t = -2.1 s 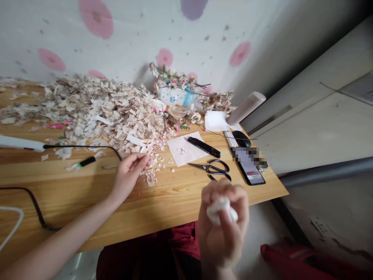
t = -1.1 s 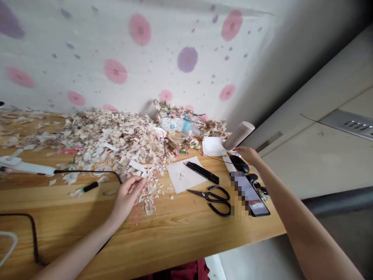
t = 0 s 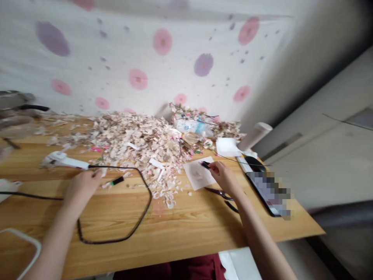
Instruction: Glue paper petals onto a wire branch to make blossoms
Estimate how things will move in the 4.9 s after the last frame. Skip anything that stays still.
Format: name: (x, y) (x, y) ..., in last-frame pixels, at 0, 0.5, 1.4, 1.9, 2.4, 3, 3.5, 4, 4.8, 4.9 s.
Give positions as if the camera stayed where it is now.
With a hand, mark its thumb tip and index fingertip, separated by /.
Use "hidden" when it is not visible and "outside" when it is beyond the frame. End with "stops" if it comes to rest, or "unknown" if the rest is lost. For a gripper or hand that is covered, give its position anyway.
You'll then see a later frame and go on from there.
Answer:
small paper petal: hidden hidden hidden hidden hidden hidden hidden (205, 173) (195, 192) (187, 208)
right hand: (210, 171)/(207, 170) (203, 178)/(201, 177) (195, 173)/(194, 172) (202, 170)/(198, 170) (203, 174)/(201, 174) (206, 172)/(206, 174) (207, 172)/(204, 171) (205, 173)/(202, 173) (201, 190)/(197, 191) (198, 210)/(191, 210)

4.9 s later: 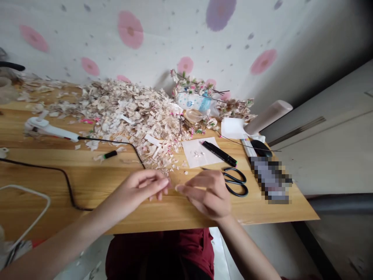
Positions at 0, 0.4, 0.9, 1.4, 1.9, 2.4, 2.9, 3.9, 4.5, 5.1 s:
small paper petal: (177, 187) (171, 215) (174, 213) hidden hidden hidden hidden hidden hidden hidden
small paper petal: hidden hidden hidden hidden hidden (206, 153) (181, 168) (179, 171) (168, 172) (168, 172)
left hand: (168, 180)/(167, 191) (173, 210)/(166, 222) (174, 211)/(170, 219) (162, 178)/(164, 192) (155, 155)/(155, 161) (159, 159)/(158, 166) (174, 170)/(174, 180) (174, 176)/(171, 184) (165, 170)/(165, 173) (166, 171)/(166, 173)
right hand: (189, 190)/(180, 190) (185, 220)/(173, 225) (176, 217)/(178, 218) (176, 186)/(176, 190) (204, 150)/(202, 151) (202, 151)/(199, 153) (183, 168)/(182, 170) (178, 174)/(178, 176) (168, 174)/(168, 175) (169, 174)/(170, 174)

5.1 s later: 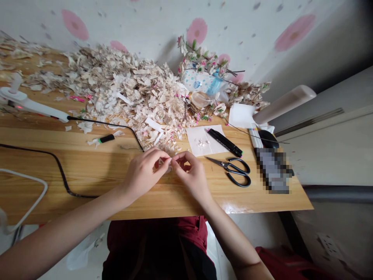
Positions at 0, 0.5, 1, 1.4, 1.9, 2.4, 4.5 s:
white hot glue gun: (26, 103) (26, 103) (14, 107) hidden (226, 191) hidden (237, 243)
small paper petal: (171, 160) (85, 151) (54, 155) (55, 154) (106, 178) (146, 188) (148, 195)
left hand: (169, 160)/(169, 162) (81, 154)/(84, 155) (48, 157)/(52, 158) (51, 156)/(57, 155) (98, 179)/(97, 187) (141, 186)/(136, 198) (142, 192)/(142, 204)
right hand: (173, 162)/(173, 163) (119, 129)/(114, 126) (37, 121)/(40, 117) unknown

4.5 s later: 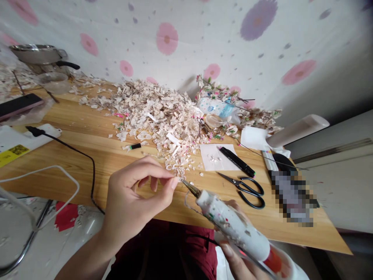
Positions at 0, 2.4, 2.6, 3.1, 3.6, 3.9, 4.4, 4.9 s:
white hot glue gun: (242, 233) (125, 103) stops
wire branch with pink bud and blossom: (268, 159) (267, 152) (268, 145) (264, 132) (248, 132) (246, 133) (246, 134) (245, 138)
small paper petal: (179, 179) (190, 190) (218, 160) (240, 105) (252, 115) (246, 111) (252, 120) (253, 120)
left hand: (175, 177)/(176, 183) (200, 189)/(185, 191) (220, 161)/(208, 167) (235, 103)/(223, 122) (241, 113)/(229, 133) (237, 111)/(227, 131) (242, 124)/(237, 137) (240, 120)/(239, 137)
right hand: (218, 237)/(204, 225) (247, 144)/(249, 141) (260, 142)/(260, 146) (259, 136)/(263, 143) (224, 149)/(227, 154) (224, 146)/(227, 153) (212, 146)/(218, 148) (213, 146)/(223, 153)

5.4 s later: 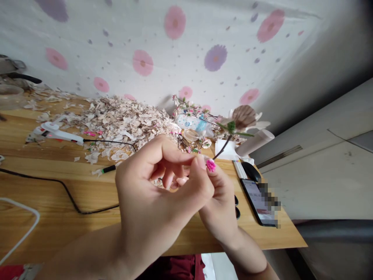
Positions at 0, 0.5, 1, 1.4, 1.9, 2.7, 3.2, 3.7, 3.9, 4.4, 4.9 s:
wire branch with pink bud and blossom: (210, 166) (211, 166) (212, 167) (208, 168) (199, 166) (197, 166) (195, 167) (205, 170) (207, 172) (208, 178) (208, 182)
left hand: (204, 157)/(196, 177) (203, 162)/(199, 183) (205, 169)/(206, 186) (199, 164)/(214, 155) (197, 150)/(205, 140) (200, 146)/(206, 144) (194, 143)/(204, 142) (184, 146)/(190, 147) (184, 149)/(192, 155) (182, 149)/(194, 166) (179, 152)/(189, 158)
right hand: (176, 177)/(184, 183) (183, 177)/(185, 187) (189, 180)/(191, 188) (181, 185)/(191, 189) (187, 178)/(195, 184) (184, 179)/(198, 186) (185, 178)/(198, 185) (204, 170)/(203, 180) (206, 172)/(204, 184) (208, 180)/(206, 192) (208, 184)/(207, 196)

